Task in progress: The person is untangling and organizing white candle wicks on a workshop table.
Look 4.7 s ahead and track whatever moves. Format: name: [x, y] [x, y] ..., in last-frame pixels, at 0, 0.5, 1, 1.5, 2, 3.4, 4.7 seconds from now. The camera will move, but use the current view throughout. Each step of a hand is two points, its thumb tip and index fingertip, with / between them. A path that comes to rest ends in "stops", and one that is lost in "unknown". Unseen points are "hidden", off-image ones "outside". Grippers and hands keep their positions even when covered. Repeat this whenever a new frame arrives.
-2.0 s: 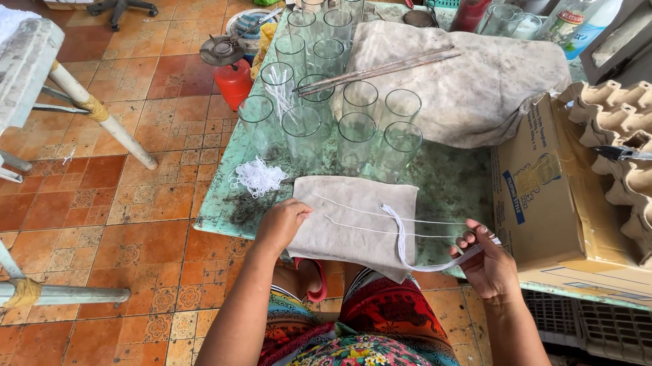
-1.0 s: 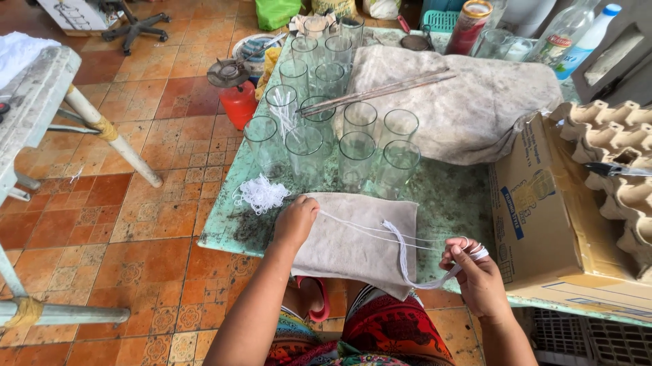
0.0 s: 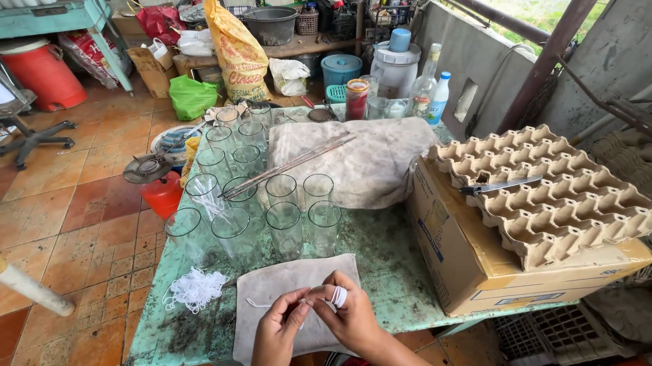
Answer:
tangled clump of white wicks: [196, 289] [196, 289] [196, 289] [196, 289] [196, 289] [196, 289] [225, 271]
bundle of straightened white wicks: [338, 297] [346, 299] [327, 301] [329, 296] [337, 297] [308, 314] [320, 273]
left hand: [305, 305]/[310, 292] [300, 315]/[302, 314] [293, 314]/[294, 310] [299, 317]/[300, 319] [300, 312]/[299, 317] [289, 309]/[297, 314] [225, 280]/[212, 273]
right hand: [311, 300]/[308, 298] [312, 305]/[309, 304] [299, 315]/[302, 314] [303, 304]/[305, 309] [303, 305]/[303, 304] [291, 338]/[303, 344] [294, 286]/[288, 280]

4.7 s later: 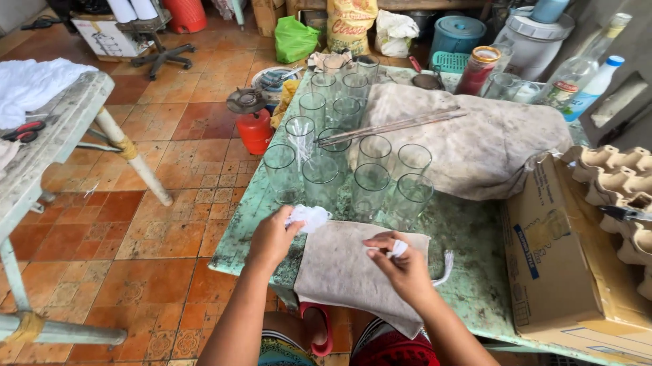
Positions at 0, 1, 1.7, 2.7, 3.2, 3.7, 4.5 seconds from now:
tangled clump of white wicks: [308, 217] [231, 205] [275, 216] [264, 221] stops
bundle of straightened white wicks: [399, 249] [530, 286] [532, 274] [411, 277] [424, 279] [453, 271] [442, 293]
single white wick: hidden [410, 232] [421, 265] [389, 262] [377, 255] [401, 279] [402, 253]
left hand: [303, 224]/[293, 213] [230, 214]/[223, 200] [293, 225]/[291, 206] [380, 273]/[381, 265] [325, 256]/[329, 246] [388, 289]/[399, 290] [329, 254]/[330, 252]
right hand: [370, 252]/[366, 244] [618, 264]/[615, 270] [551, 260]/[544, 254] [399, 262]/[399, 264] [415, 290]/[398, 287] [428, 279]/[420, 281] [482, 261]/[481, 252]

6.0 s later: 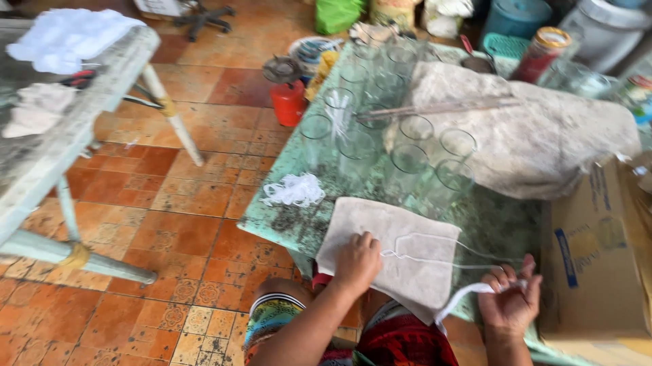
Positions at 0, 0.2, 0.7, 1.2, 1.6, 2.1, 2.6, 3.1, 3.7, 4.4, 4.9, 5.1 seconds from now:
tangled clump of white wicks: [294, 190] [294, 190] [294, 190] [294, 190] [294, 190] [294, 190] [294, 190] [294, 190] [294, 190] [294, 190] [309, 183] [325, 187]
bundle of straightened white wicks: [469, 291] [468, 295] [499, 263] [373, 285] [392, 300] [367, 292] [384, 283] [399, 279] [415, 279] [431, 291] [556, 279] [497, 276]
single white wick: [443, 249] [431, 248] [389, 246] [378, 263] [370, 277] [359, 295] [355, 277] [373, 281] [372, 271] [401, 279] hidden hidden
left hand: [373, 250]/[371, 251] [361, 241]/[360, 240] [276, 258]/[271, 259] [349, 282]/[360, 267] [349, 286]/[357, 281] [361, 302]/[360, 300] [353, 276]/[348, 281] [366, 285]/[362, 288] [368, 274]/[366, 280] [376, 282]/[379, 277] [307, 189]/[295, 177] [315, 188]/[313, 179]
right hand: [539, 276]/[531, 259] [535, 270]/[531, 267] [474, 242]/[466, 248] [350, 280]/[352, 279] [360, 290]/[355, 293] [355, 290]/[349, 293] [360, 282]/[359, 282] [375, 276]/[374, 279] [383, 273]/[382, 278] [433, 289]/[421, 270] [515, 277]/[545, 233] [460, 269]/[454, 250]

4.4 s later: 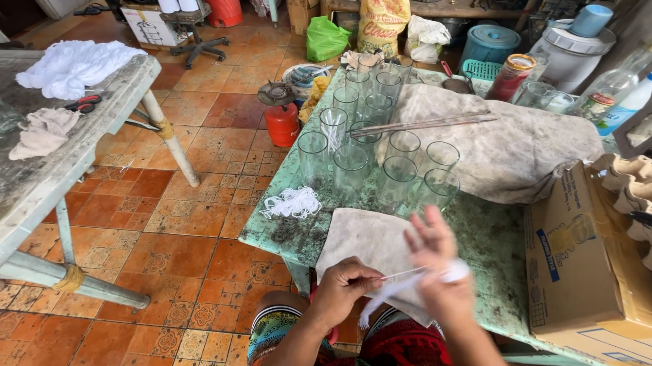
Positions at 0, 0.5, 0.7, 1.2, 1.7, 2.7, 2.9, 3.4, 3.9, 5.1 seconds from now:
tangled clump of white wicks: [292, 202] [305, 197] [321, 199] [373, 248] [275, 199] [305, 214] stops
bundle of straightened white wicks: [428, 279] [536, 261] [485, 265] [432, 240] [481, 316] [452, 325] [453, 326] [460, 324] [463, 324] [390, 284]
single white wick: hidden hidden hidden hidden [472, 275] [420, 264] [423, 266] [425, 268] [434, 270] [344, 316]
left hand: [377, 281]/[379, 276] [304, 203]/[292, 192] [312, 200]/[309, 192] [358, 243]/[363, 233] [270, 196]/[273, 190] [342, 233]/[340, 234] [343, 235]/[346, 234] [352, 237]/[349, 236] [364, 257]/[362, 256] [308, 289]/[318, 280]
right hand: [429, 277]/[417, 261] [501, 263]/[523, 222] [452, 262]/[446, 245] [406, 237]/[404, 238] [546, 281]/[550, 286] [501, 281]/[502, 285] [505, 285]/[508, 288] [509, 289]/[515, 294] [508, 287]/[515, 294] [357, 291]/[358, 280]

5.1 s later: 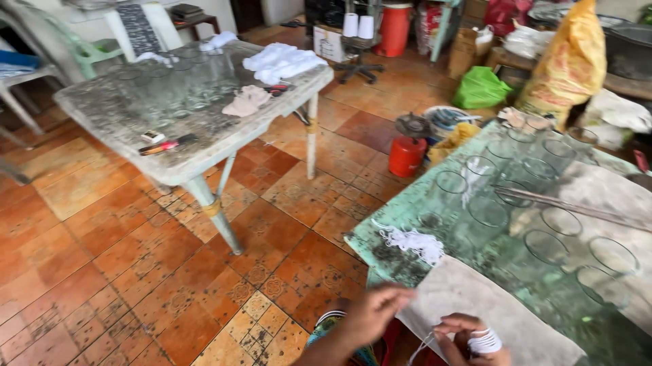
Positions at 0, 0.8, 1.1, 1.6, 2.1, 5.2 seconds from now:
bundle of straightened white wicks: [483, 342] [462, 336] [460, 340] [482, 345] [496, 348] [496, 316]
single white wick: [421, 346] [435, 345] [441, 345] [451, 333] [459, 323] hidden
left hand: [401, 299]/[413, 297] [442, 342]/[441, 335] [440, 327]/[436, 326] [449, 332]/[444, 330] [454, 325]/[451, 325] unknown
right hand: [443, 330]/[448, 319] [452, 328]/[445, 330] [443, 334]/[439, 334] [459, 334]/[454, 336] [462, 331]/[462, 326] [469, 298]/[475, 286]

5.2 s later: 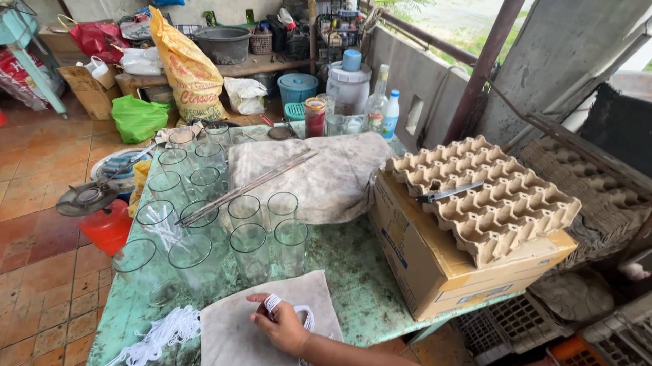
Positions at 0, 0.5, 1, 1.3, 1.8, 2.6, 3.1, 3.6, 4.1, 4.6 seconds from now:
tangled clump of white wicks: [163, 333] [163, 333] [163, 333] [163, 333] [192, 317] [237, 329] [158, 349] [132, 358] stops
bundle of straightened white wicks: [277, 305] [277, 309] [283, 293] [283, 298] [281, 301] [277, 309] [322, 319] [328, 330] [336, 329] [344, 330]
single white wick: hidden hidden hidden hidden hidden hidden [269, 314] [281, 327] [297, 305] [309, 308]
right hand: [252, 316]/[248, 301] [253, 317]/[249, 302] [261, 305]/[267, 275] [262, 300]/[257, 294] [258, 306]/[253, 302] [249, 322]/[248, 315] [338, 283]/[341, 284] [341, 314]/[340, 313] [348, 294]/[350, 297] [362, 296]/[361, 299]

